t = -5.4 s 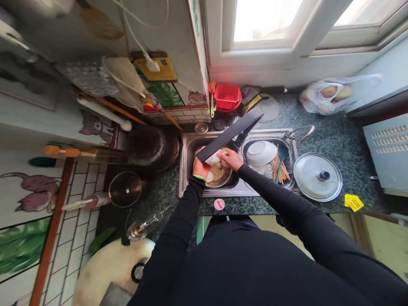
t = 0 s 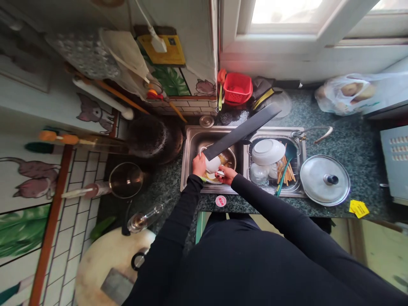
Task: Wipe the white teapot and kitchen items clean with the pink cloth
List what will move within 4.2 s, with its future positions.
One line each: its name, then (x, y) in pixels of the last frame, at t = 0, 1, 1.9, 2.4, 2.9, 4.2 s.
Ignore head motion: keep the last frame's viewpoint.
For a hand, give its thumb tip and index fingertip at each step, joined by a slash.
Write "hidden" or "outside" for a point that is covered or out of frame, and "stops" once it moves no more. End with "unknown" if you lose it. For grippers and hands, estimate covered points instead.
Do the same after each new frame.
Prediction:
white teapot: hidden (205, 164) (207, 163) (208, 162) (204, 169) (349, 265)
white teapot lid: (220, 173) (225, 172) (232, 169) (237, 167) hidden outside
right hand: (216, 165)/(216, 167) (224, 166)/(221, 167) (230, 165)/(228, 165) (238, 163)/(233, 165) (231, 168)/(228, 171) outside

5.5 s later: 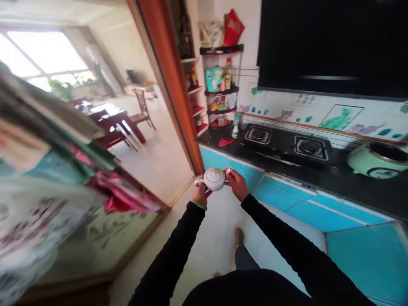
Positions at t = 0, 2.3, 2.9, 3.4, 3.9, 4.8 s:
white teapot: (214, 179) hidden hidden (187, 105) stops
pink cloth: (226, 142) (226, 142) (223, 140) (222, 139) (215, 117) (207, 104)
right hand: (225, 173)/(223, 172) (206, 112)/(204, 115) (217, 138)/(215, 137) (222, 139)/(219, 139) (217, 111)/(215, 115) (212, 102)/(207, 108)

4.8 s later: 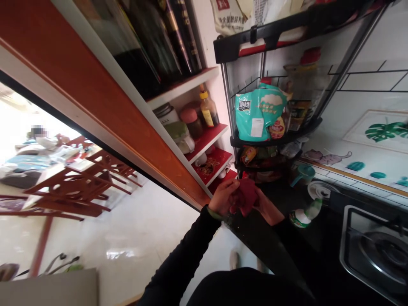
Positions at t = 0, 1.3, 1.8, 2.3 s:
pink cloth: (244, 195) hidden (272, 218) (288, 237)
clear jug with green lid: (180, 138) (189, 137) (235, 180) (265, 210)
left hand: (240, 182)/(239, 187) (193, 140)/(199, 149) unknown

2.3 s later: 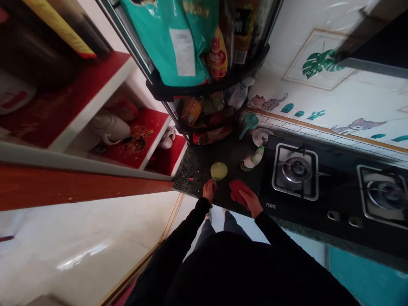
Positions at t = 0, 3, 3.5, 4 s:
pink cloth: (239, 191) hidden (243, 193) (227, 179)
jar with pink lid: hidden (158, 153) (202, 161) (203, 163)
left hand: (212, 177)/(214, 187) (181, 158)/(151, 145) (209, 166)/(200, 156) unknown

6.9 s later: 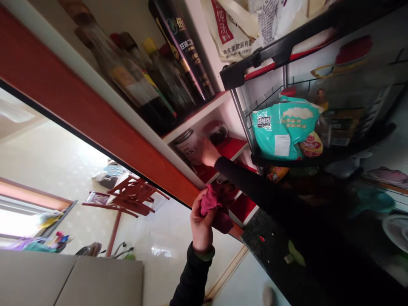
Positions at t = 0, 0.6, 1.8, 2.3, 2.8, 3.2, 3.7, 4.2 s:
pink cloth: (215, 206) (212, 205) hidden (315, 287) (249, 227) (222, 212) stops
white canister with metal lid: (195, 146) (197, 143) (317, 280) (341, 285) (334, 284) stops

